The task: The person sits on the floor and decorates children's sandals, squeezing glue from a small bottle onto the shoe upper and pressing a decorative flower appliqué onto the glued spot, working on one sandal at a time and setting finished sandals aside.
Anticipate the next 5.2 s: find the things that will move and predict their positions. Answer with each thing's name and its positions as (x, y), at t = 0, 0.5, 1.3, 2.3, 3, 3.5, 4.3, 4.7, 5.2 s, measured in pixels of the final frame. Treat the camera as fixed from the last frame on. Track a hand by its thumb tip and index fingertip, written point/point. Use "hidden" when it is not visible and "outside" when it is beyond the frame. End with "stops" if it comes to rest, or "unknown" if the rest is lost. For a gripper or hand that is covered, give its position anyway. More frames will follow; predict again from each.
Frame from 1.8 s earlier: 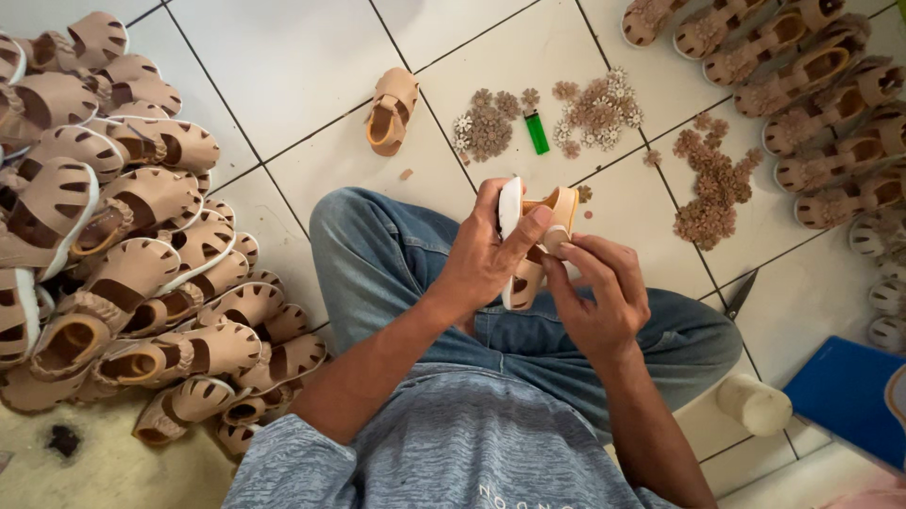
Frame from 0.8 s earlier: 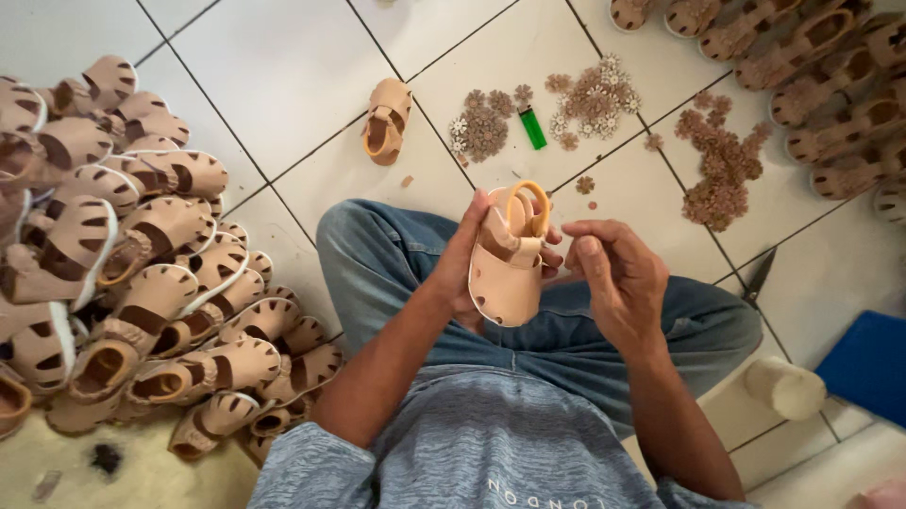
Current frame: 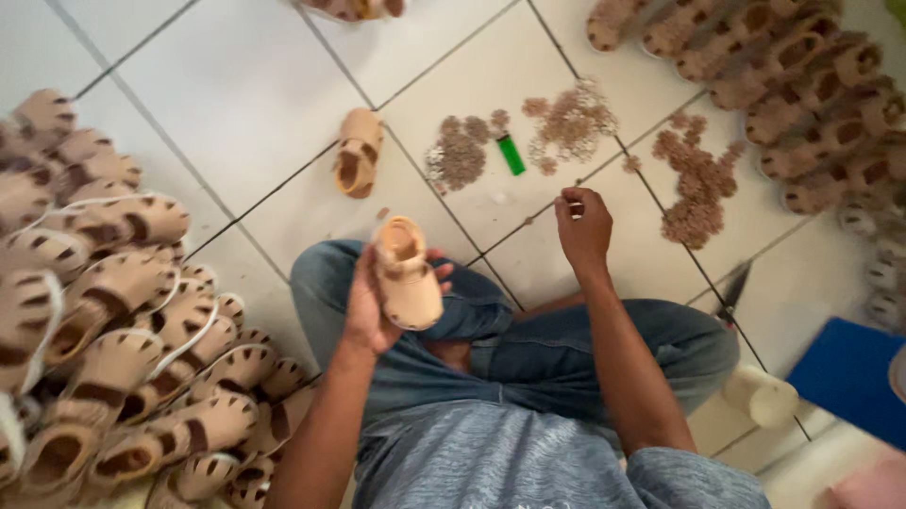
tan child's sandal with white sole: (406, 274) (413, 259) (401, 287) (484, 261) (508, 203) (509, 208) (507, 211) stops
small white glue bottle: (498, 195) (498, 195) (668, 273) (648, 396) (618, 328) (609, 333) (622, 336) (612, 330) (614, 322)
left hand: (367, 246)/(423, 241) (379, 231)/(432, 230) (350, 275)/(424, 255) (438, 248)/(507, 243) (463, 190)/(516, 185) (464, 199)/(515, 192) stops
right hand: (557, 197)/(564, 193) (539, 239)/(550, 235) (669, 270)/(658, 260) (653, 383)/(672, 369) (624, 324)/(638, 311) (617, 333)/(632, 323) (628, 333)/(642, 324) (616, 326)/(632, 317) (618, 324)/(632, 314)

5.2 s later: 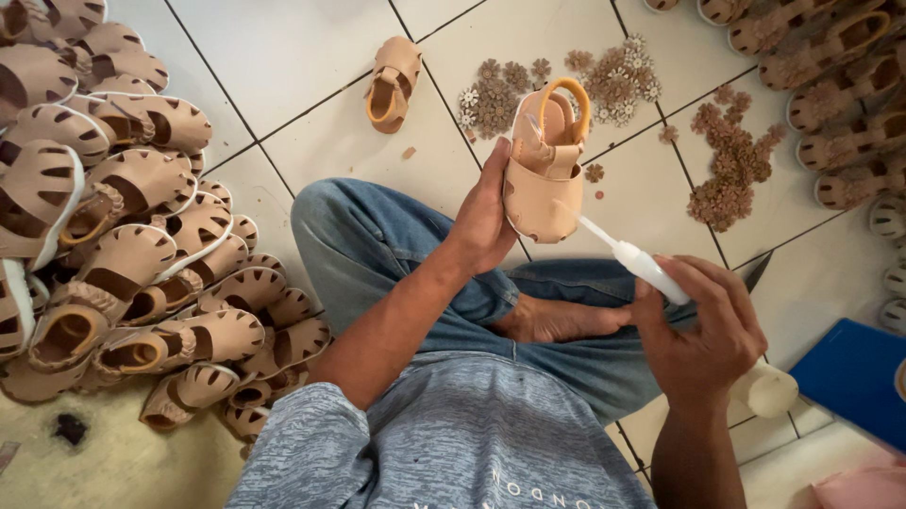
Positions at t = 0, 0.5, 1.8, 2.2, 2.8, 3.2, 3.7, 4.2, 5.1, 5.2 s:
tan child's sandal with white sole: (545, 164) (545, 165) (465, 177) (490, 182) (485, 187) (478, 190) (490, 187) (527, 185) (535, 196) (535, 196)
small white glue bottle: (647, 270) (639, 272) (560, 141) stops
tan flower appliqué: (588, 124) (588, 124) (588, 124) (588, 124) (588, 124) (592, 143) (597, 164) (589, 241) (551, 240) (551, 240)
left hand: (501, 146)/(554, 147) (501, 146)/(549, 145) (430, 158)/(480, 159) (459, 160)/(510, 164) (453, 165)/(502, 167) (445, 167)/(491, 169) (456, 167)/(504, 175) (489, 170)/(535, 168) (491, 180)/(537, 180) (490, 183)/(536, 183)
right hand: (647, 277)/(665, 266) (644, 280)/(661, 266) (590, 164)/(606, 142) (624, 193)/(635, 185) (607, 178)/(619, 163) (568, 127)/(580, 118) (595, 166)/(598, 155) (597, 247)/(592, 244) (559, 245)/(564, 250) (558, 245)/(563, 250)

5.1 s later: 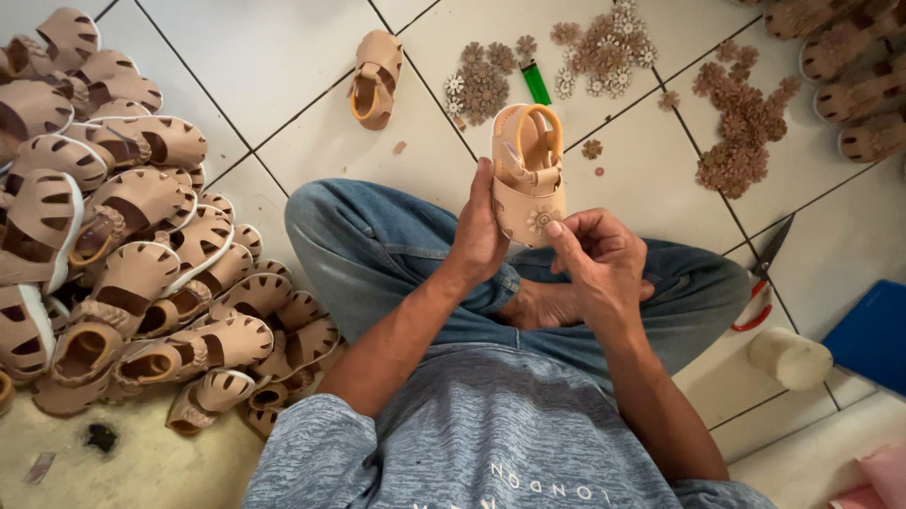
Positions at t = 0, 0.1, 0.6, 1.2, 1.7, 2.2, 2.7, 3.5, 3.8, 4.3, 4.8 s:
tan child's sandal with white sole: (528, 177) (528, 177) (529, 180) (534, 195) (553, 211) (568, 239) (557, 229) (549, 231) (533, 224) (509, 183) (455, 181)
tan flower appliqué: (541, 221) (541, 221) (542, 223) (537, 231) (547, 258) (543, 265) (540, 271) (525, 265) (520, 264) (521, 223) (468, 217)
left hand: (481, 165)/(530, 161) (481, 168)/(528, 163) (484, 167)/(529, 164) (497, 176)/(556, 191) (514, 181)/(561, 192) (531, 200)/(569, 227) (527, 184)/(567, 203) (520, 194)/(550, 218) (499, 191)/(538, 205) (460, 170)/(503, 162) (416, 168)/(469, 161)
right hand: (553, 225)/(559, 230) (552, 226)/(559, 231) (552, 227)/(559, 232) (586, 228)/(586, 225) (560, 265)/(556, 229) (547, 295)/(546, 277) (554, 288)/(547, 267) (529, 277)/(529, 256) (525, 271)/(523, 252) (538, 222)/(553, 180) (559, 170)/(582, 144)

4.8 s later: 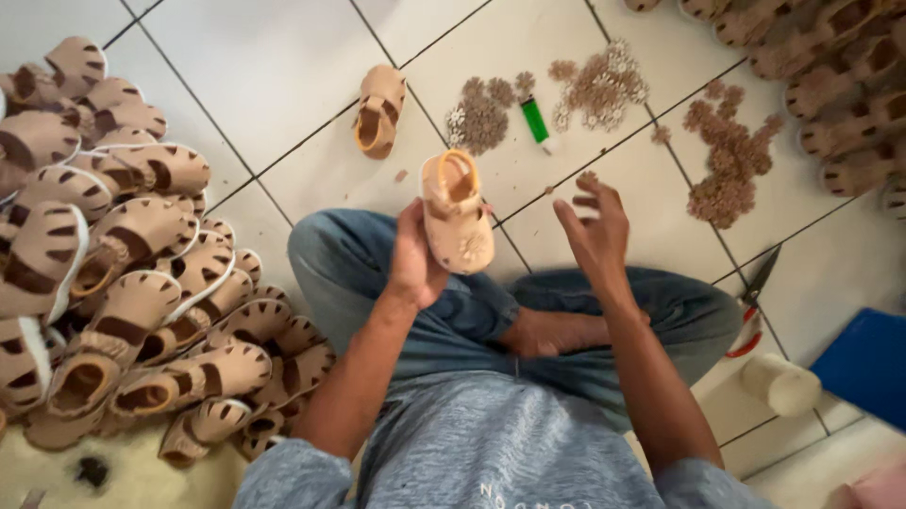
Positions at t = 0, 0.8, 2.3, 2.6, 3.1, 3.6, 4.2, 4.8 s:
tan child's sandal with white sole: (456, 212) (493, 217) (511, 247) (510, 247) (510, 248) (511, 250) (496, 246) (455, 238)
small white glue bottle: (551, 147) (635, 221) (609, 279) (612, 280) (608, 279) (609, 280) (622, 273) (561, 176)
tan flower appliqué: (469, 247) (523, 250) hidden hidden hidden hidden hidden (488, 261)
left hand: (418, 200)/(470, 193) (462, 202)/(478, 186) (486, 226)/(494, 217) (486, 226)/(492, 217) (487, 228)/(493, 219) (488, 229)/(494, 218) (471, 226)/(477, 217) (430, 220)/(440, 208)
right hand: (556, 201)/(578, 176) (637, 228)/(629, 216) (621, 278)/(635, 268) (625, 279)/(640, 271) (618, 278)/(633, 271) (618, 279)/(633, 272) (630, 281)/(644, 268) (548, 177)/(562, 171)

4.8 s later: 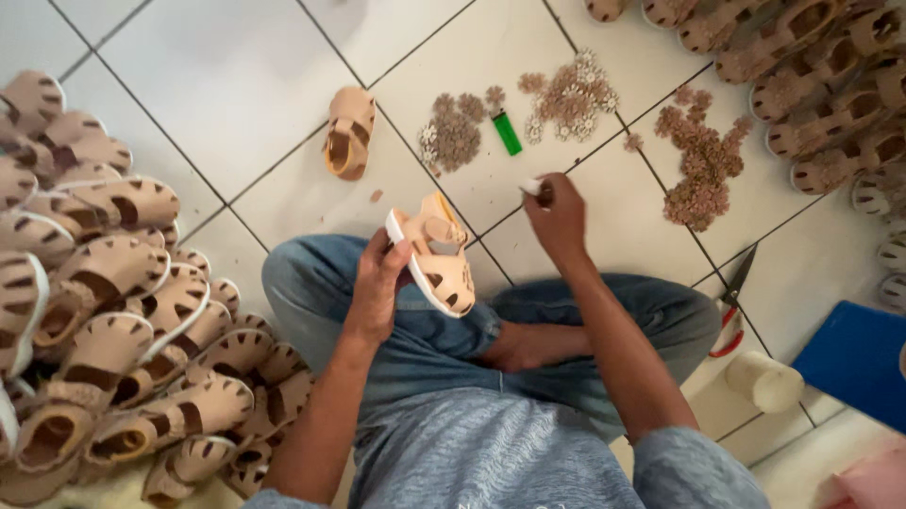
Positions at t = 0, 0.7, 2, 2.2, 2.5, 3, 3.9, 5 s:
tan child's sandal with white sole: (432, 257) (434, 253) (454, 259) (468, 262) (477, 266) (495, 270) (501, 279) (511, 301)
small white glue bottle: (535, 188) (506, 167) stops
tan flower appliqué: (466, 279) (469, 274) (483, 281) (498, 285) (510, 295) hidden hidden hidden
tan flower appliqué: hidden hidden (572, 161) (578, 186) (578, 217) (540, 267) (522, 259) (529, 291)
left hand: (404, 242)/(415, 227) (407, 241)/(418, 227) (429, 242)/(440, 232) (441, 243)/(455, 232) (452, 248)/(462, 238) (472, 253)/(476, 239) (489, 272)/(483, 240) (499, 298)/(494, 258)
right hand: (524, 188)/(537, 181) (532, 201)/(536, 195) (575, 165)/(569, 154) (591, 204)/(583, 183) (590, 223)/(577, 211) (556, 271)/(555, 265) (534, 260)/(542, 262) (534, 290)/(525, 282)

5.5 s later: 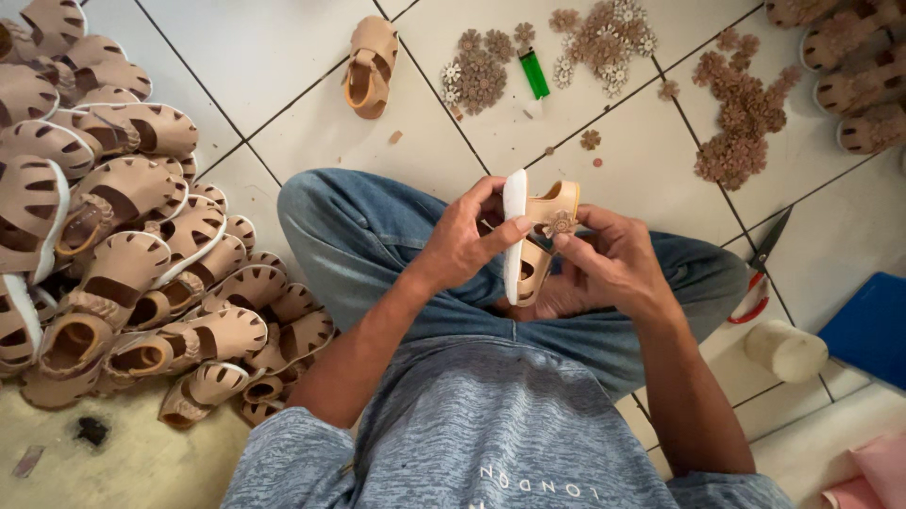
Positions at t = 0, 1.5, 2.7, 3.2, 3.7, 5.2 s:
tan child's sandal with white sole: (538, 236) (540, 235) (540, 221) (526, 203) (465, 176) (462, 147)
small white glue bottle: (532, 110) (532, 110) (532, 110) (532, 110) (532, 110) (622, 161)
tan flower appliqué: hidden hidden hidden (552, 233) (478, 204) (469, 190)
tan flower appliqué: (561, 225) (561, 230) (563, 204) (531, 176) (439, 152) (422, 127)
left hand: (528, 224)/(522, 195) (534, 228)/(524, 192) (531, 213)/(523, 184) (490, 181)/(519, 180) (417, 141)/(482, 149) (420, 128)/(456, 114)
right hand: (560, 235)/(553, 224) (566, 232)/(556, 225) (581, 214)/(591, 197) (598, 206)/(603, 196) (562, 181)/(564, 172) (625, 177)/(625, 169)

